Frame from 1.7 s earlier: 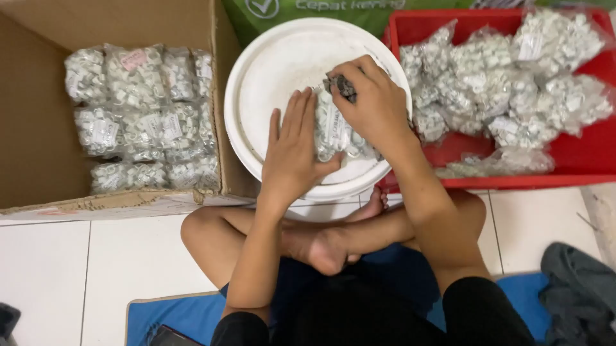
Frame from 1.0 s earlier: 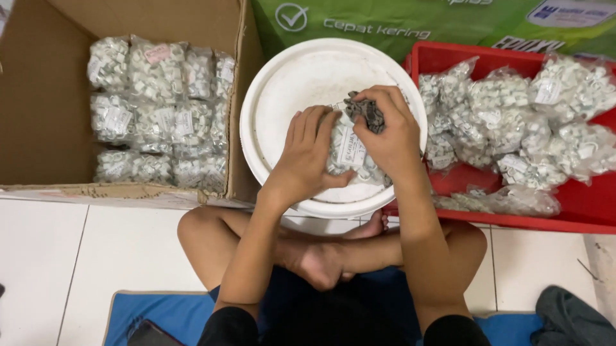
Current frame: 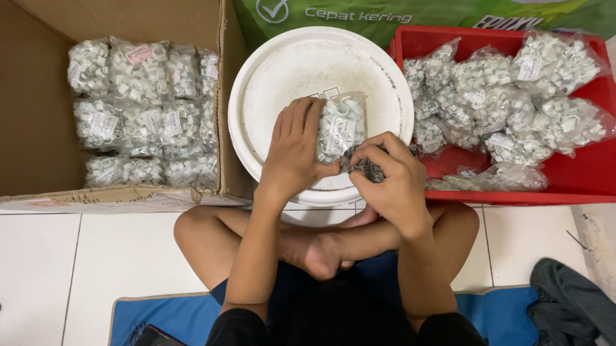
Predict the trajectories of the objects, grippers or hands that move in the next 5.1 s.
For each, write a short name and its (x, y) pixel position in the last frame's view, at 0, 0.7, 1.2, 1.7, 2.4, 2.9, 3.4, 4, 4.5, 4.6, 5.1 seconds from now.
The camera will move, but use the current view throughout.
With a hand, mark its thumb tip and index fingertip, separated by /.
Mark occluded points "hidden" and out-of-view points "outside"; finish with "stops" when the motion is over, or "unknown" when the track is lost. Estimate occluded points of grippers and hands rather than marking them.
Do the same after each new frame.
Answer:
clear plastic bag of white cable clips: (339, 128) (334, 122) (325, 109) (322, 107) (335, 115) (334, 130) (332, 127) (326, 112) (315, 96) (315, 94) (319, 88)
grey checkered cloth: (367, 165) (370, 152) (368, 101) (365, 117) (378, 109) (350, 98) (349, 98) (351, 79) (336, 88) (335, 86) (341, 97)
left hand: (343, 164)/(321, 103) (337, 134)/(302, 100) (347, 151)/(333, 104) (344, 135)/(332, 94) (324, 122)/(309, 109) (354, 155)/(331, 100) (352, 158)/(331, 100) (345, 138)/(320, 81) (334, 126)/(311, 70) (334, 129)/(311, 69) (345, 143)/(315, 64)
right hand: (360, 169)/(355, 165) (364, 162)/(355, 146) (364, 105)/(359, 90) (359, 116)/(357, 101) (372, 119)/(370, 97) (343, 103)/(342, 81) (340, 104)/(341, 79) (341, 87)/(347, 51) (323, 116)/(325, 69) (322, 116)/(323, 69) (334, 115)/(318, 97)

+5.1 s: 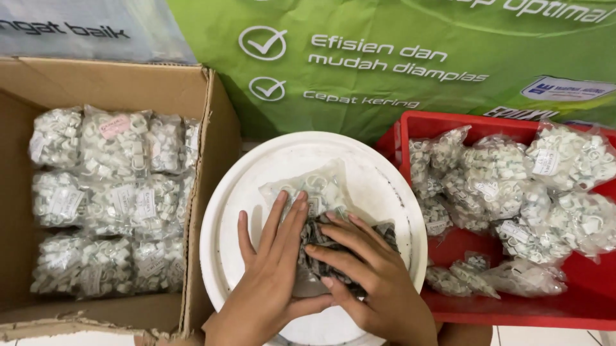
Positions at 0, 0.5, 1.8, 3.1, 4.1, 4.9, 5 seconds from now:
clear plastic bag of white cable clips: (311, 215) (319, 245) hidden (296, 343) stops
grey checkered cloth: (337, 250) (338, 293) (335, 328) (340, 306) (389, 274) (365, 278) (370, 282)
left hand: (341, 294)/(306, 204) (339, 305)/(314, 226) (401, 257)/(411, 189) (374, 230)/(379, 242) (385, 297)/(399, 210) (352, 250)/(402, 287) (357, 250)/(406, 294)
right hand: (327, 275)/(308, 247) (328, 296)/(317, 275) (309, 255)/(311, 230) (309, 246)/(324, 231) (419, 227)/(443, 237) (375, 276)/(403, 234) (384, 282)/(413, 236)

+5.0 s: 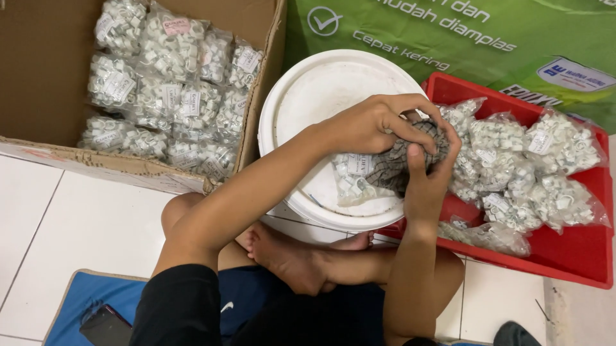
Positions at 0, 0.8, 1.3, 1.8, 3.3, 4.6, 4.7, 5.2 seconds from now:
clear plastic bag of white cable clips: (358, 169) (369, 165) (367, 163) (364, 163) (368, 160) (369, 166) stops
grey checkered cloth: (406, 154) (476, 165) (392, 167) (382, 142) (389, 152) stops
left hand: (400, 132)/(439, 151) (388, 191)/(374, 130) (375, 205)/(365, 135) (371, 201)/(363, 130) (370, 203)/(364, 129) (372, 205)/(370, 138) stops
right hand: (420, 149)/(445, 127) (454, 167)/(497, 158) (396, 182)/(388, 155) (383, 146)/(381, 119) (378, 165)/(384, 133) stops

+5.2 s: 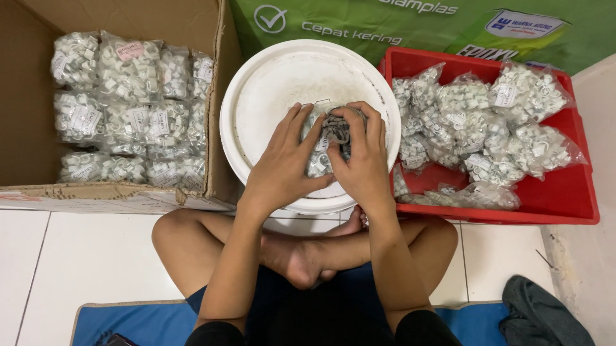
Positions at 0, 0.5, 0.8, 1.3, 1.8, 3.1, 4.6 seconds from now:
grey checkered cloth: (341, 131) (342, 129) (342, 129) (342, 128) (342, 131) (361, 135) (342, 132)
left hand: (336, 180)/(323, 118) (335, 179)/(323, 118) (336, 179)/(323, 116) (336, 178)/(324, 115) (334, 177)/(323, 117) (337, 176)/(324, 115) (338, 177)/(319, 132)
right hand: (335, 143)/(334, 111) (334, 143)/(335, 111) (335, 144)/(334, 111) (335, 144)/(336, 111) (338, 144)/(338, 114) (348, 141)/(360, 122) (337, 137)/(341, 115)

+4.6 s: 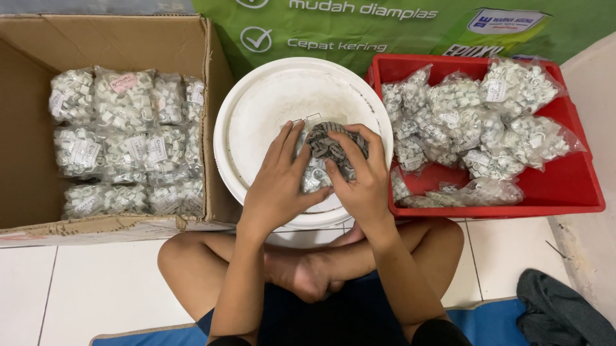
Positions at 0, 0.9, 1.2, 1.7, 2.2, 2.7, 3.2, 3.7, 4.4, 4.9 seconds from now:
grey checkered cloth: (334, 148) (334, 149) (336, 155) (331, 150) (336, 141) (337, 145) (342, 145) (358, 144) (344, 158) (345, 158)
left hand: (335, 192)/(312, 148) (335, 192)/(312, 147) (332, 193)/(315, 135) (329, 190)/(313, 136) (335, 194)/(316, 139) (335, 194)/(316, 143) (334, 195)/(318, 138) stops
right hand: (330, 153)/(330, 132) (331, 155)/(333, 137) (334, 162)/(332, 145) (323, 167)/(330, 131) (318, 156)/(346, 118) (319, 161)/(348, 123) (327, 153)/(357, 125) (363, 153)/(376, 131) (370, 147)/(354, 157) (369, 146)/(356, 157)

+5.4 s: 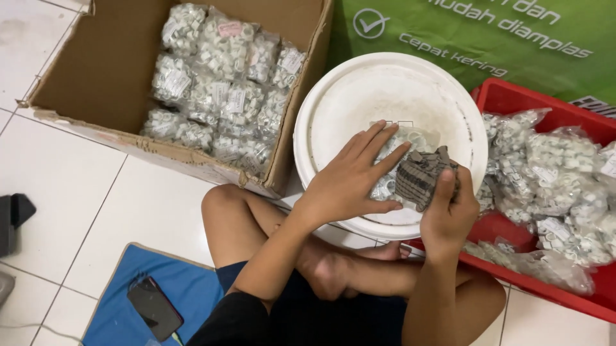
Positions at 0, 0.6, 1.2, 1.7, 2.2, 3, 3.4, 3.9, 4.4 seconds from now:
clear plastic bag of white cable clips: (393, 165) (405, 163) (402, 158) (400, 153) (403, 155) (402, 146) (394, 136) stops
grey checkered cloth: (424, 178) (446, 172) (431, 178) (428, 170) (423, 176) (419, 168) (408, 152) (404, 155) (406, 169)
left hand: (403, 209)/(408, 147) (403, 204)/(412, 141) (410, 198)/(409, 146) (409, 193)/(407, 148) (408, 197)/(408, 145) (404, 201)/(400, 132) (393, 177)/(388, 121) (403, 182)/(390, 122) (403, 183)/(392, 122)
right hand: (452, 173)/(439, 177) (470, 179)/(476, 160) (438, 187)/(443, 178) (413, 185)/(438, 160) (412, 181)/(433, 165) (410, 171)/(411, 148) (405, 164)/(411, 132) (405, 156)/(407, 136) (397, 167)/(399, 161)

